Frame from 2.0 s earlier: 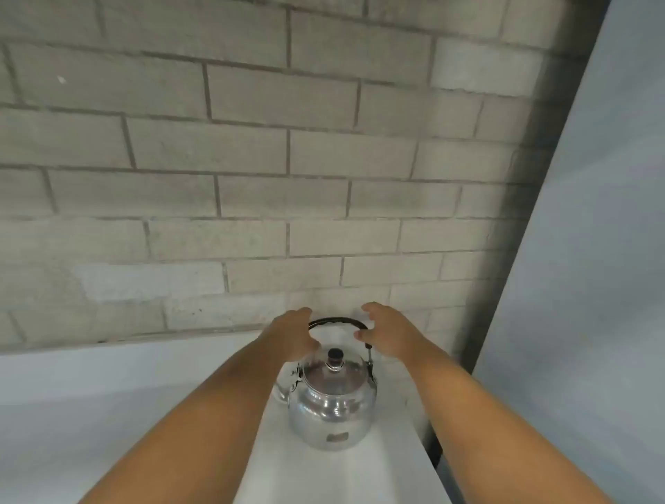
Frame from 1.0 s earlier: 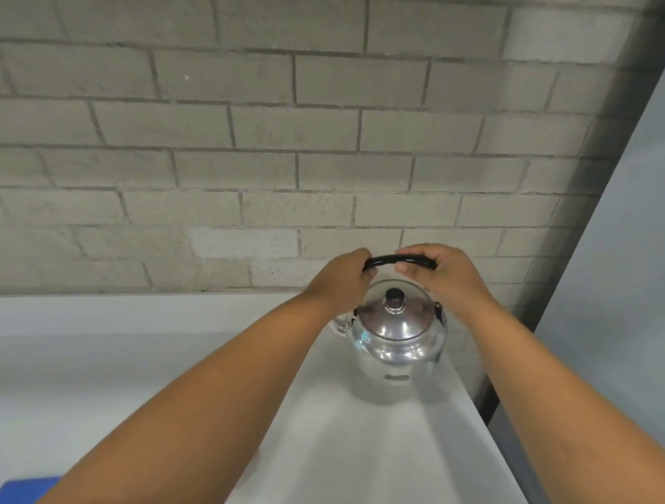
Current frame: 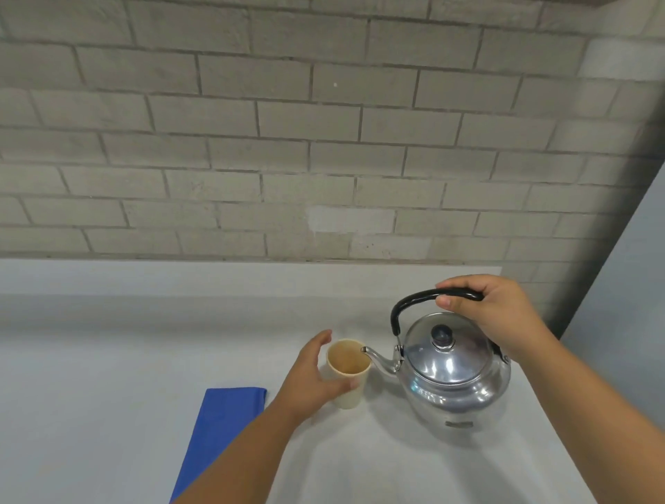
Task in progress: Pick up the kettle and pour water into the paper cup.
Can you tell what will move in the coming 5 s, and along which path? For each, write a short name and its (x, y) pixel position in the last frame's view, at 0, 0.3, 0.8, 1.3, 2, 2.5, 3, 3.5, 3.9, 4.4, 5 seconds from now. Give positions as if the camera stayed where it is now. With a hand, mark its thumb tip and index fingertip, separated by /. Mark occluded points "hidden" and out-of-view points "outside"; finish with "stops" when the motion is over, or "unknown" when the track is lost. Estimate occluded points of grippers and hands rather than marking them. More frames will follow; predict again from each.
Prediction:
silver kettle with black handle: (453, 372) (454, 369) (459, 363) (463, 362) (465, 361) (465, 361) (466, 360) (468, 359) (462, 360) (480, 341) (492, 308)
left hand: (360, 384)/(333, 331) (374, 388)/(351, 340) (373, 382)/(352, 341) (372, 383)/(352, 342) (371, 386)/(354, 346) (372, 385)/(355, 345) (372, 385)/(353, 343) (372, 386)/(352, 343) (375, 392)/(346, 335) (443, 282)/(433, 263) (479, 258)/(476, 263)
right hand: (435, 302)/(436, 287) (427, 300)/(428, 286) (415, 292)/(417, 281) (414, 290)/(416, 280) (414, 288)/(417, 279) (412, 288)/(413, 274) (412, 288)/(414, 274) (410, 289)/(411, 275) (425, 288)/(428, 278) (466, 275)/(471, 265) (510, 261)/(504, 260)

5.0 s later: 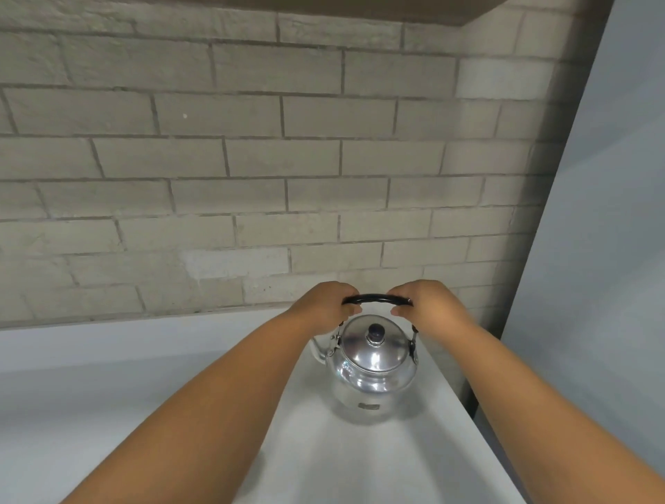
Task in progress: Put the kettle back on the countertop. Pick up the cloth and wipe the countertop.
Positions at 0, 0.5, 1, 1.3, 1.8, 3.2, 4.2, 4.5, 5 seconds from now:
silver kettle with black handle: (372, 366) (386, 356) (383, 357) (372, 361) stops
left hand: (359, 305)/(355, 312) (370, 302)/(365, 309) (367, 303)/(360, 296) (335, 312)/(332, 296) outside outside outside outside outside
right hand: (393, 306)/(390, 304) (404, 298)/(397, 298) (391, 299)/(389, 282) (360, 302)/(353, 282) (44, 469)/(36, 454) outside outside outside outside

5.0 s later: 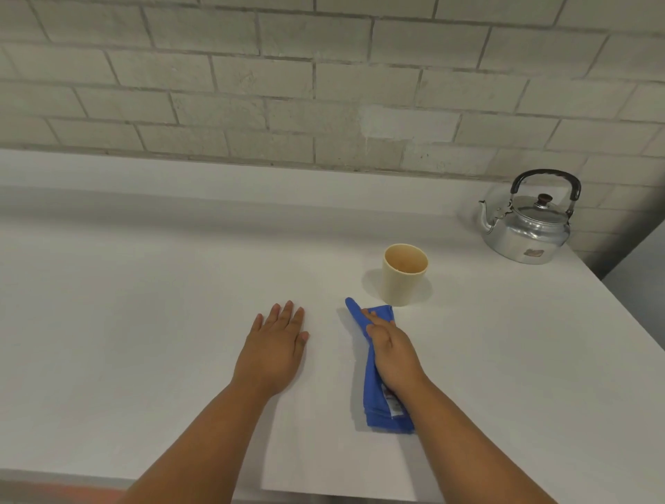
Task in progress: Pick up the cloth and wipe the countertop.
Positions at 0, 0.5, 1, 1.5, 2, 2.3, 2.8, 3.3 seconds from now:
folded blue cloth: (381, 369) (352, 383) (381, 373) (354, 368) (353, 369) (354, 365) (351, 350) (277, 308)
left hand: (301, 329)/(299, 303) (299, 329)/(297, 303) (300, 328)/(297, 302) (300, 329)/(297, 302) (314, 344)/(316, 323) (373, 421)/(373, 400) (340, 446)/(350, 428) (264, 385)/(274, 371)
right hand: (370, 324)/(363, 307) (333, 349)/(335, 316) (360, 338)/(364, 308) (325, 334)/(336, 305) (344, 311)/(332, 294) (343, 319)/(339, 308) (337, 307)/(334, 299) (282, 267)/(283, 262)

